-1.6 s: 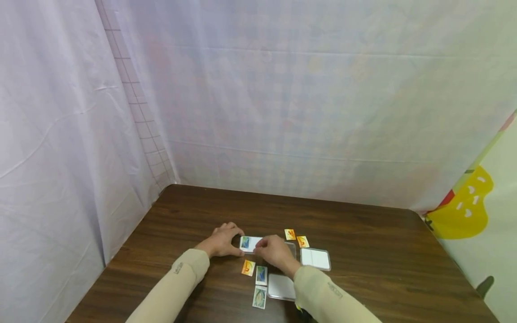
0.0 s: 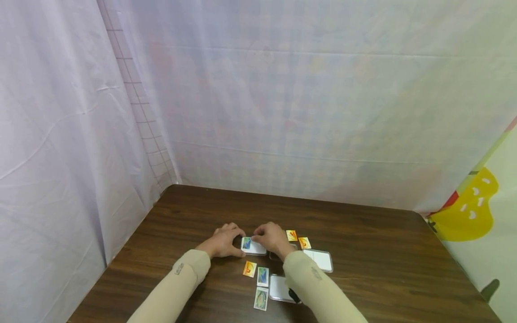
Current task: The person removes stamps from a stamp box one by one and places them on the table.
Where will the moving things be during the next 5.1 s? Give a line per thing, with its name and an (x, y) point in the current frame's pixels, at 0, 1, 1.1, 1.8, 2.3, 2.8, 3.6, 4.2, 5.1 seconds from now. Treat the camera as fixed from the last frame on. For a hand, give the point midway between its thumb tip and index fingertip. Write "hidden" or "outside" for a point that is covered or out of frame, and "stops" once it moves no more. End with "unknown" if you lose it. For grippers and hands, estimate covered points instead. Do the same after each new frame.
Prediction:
blue-green postage stamp: (246, 243) (248, 243) (248, 243) (249, 241) (251, 240) (254, 237) (256, 244) (249, 259) (241, 281)
right hand: (261, 234) (259, 237) (260, 236) (262, 234) (263, 234) (266, 233) (268, 238) (262, 253) (254, 273)

